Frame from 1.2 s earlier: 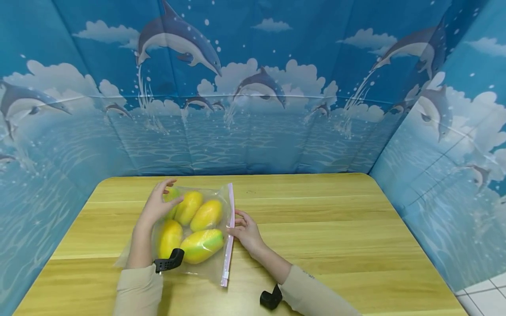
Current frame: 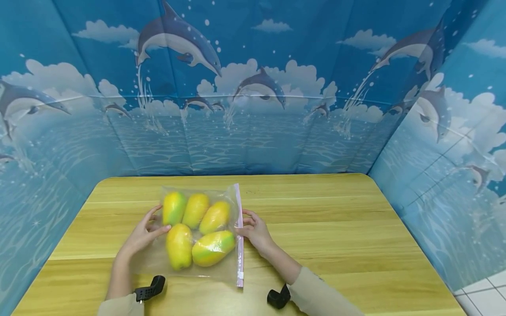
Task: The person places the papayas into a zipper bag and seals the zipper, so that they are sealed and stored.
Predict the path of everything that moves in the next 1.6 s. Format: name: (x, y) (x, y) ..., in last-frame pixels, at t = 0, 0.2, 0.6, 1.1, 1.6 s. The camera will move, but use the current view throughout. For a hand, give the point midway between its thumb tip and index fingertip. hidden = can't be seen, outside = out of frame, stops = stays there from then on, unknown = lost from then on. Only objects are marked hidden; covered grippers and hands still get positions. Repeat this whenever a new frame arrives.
clear zipper bag of papayas: (196, 231) (207, 236) (228, 244) (248, 253) (253, 257)
left hand: (172, 215) (181, 221) (200, 232) (219, 242) (224, 245)
right hand: (246, 220) (256, 221) (277, 226) (298, 235) (304, 240)

